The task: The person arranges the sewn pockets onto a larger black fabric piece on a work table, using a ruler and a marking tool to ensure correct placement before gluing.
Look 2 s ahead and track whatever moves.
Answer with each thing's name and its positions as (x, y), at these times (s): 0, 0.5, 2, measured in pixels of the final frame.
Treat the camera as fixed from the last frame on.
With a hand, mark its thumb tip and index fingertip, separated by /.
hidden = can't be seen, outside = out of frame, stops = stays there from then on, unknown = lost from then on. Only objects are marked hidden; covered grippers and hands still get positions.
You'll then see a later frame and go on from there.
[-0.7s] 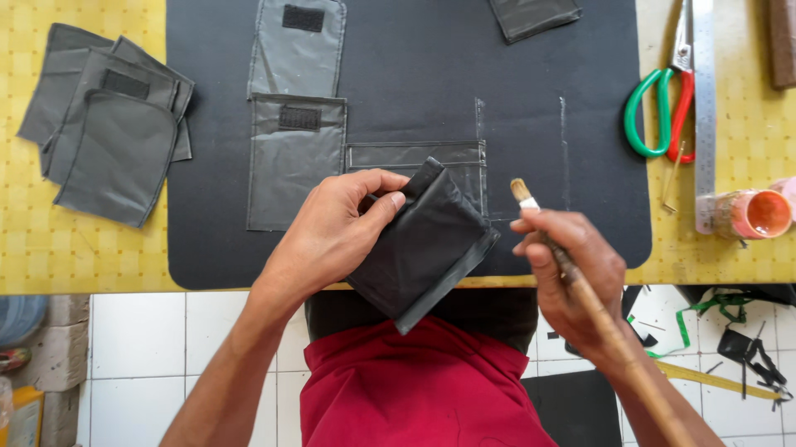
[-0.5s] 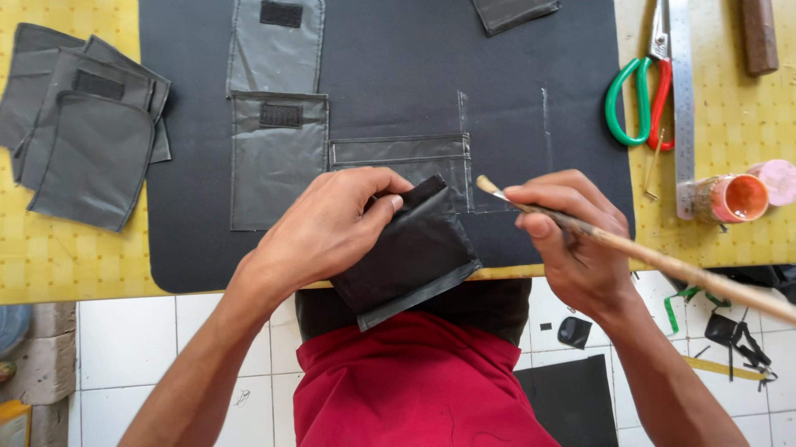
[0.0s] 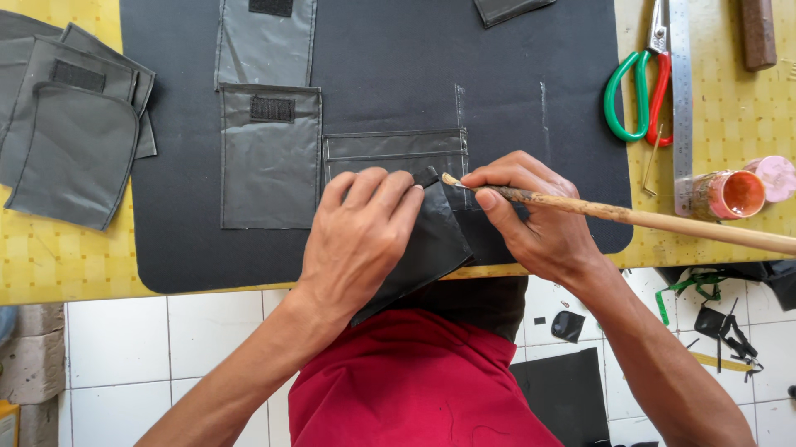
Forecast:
black fabric pocket: (410, 248) (411, 247) (413, 272)
long wooden glue brush: (628, 216) (606, 201) outside
left hand: (403, 194)/(409, 198) (409, 197)/(418, 187) (418, 253)/(447, 242)
right hand: (480, 190)/(467, 184) (461, 189)/(450, 184) outside

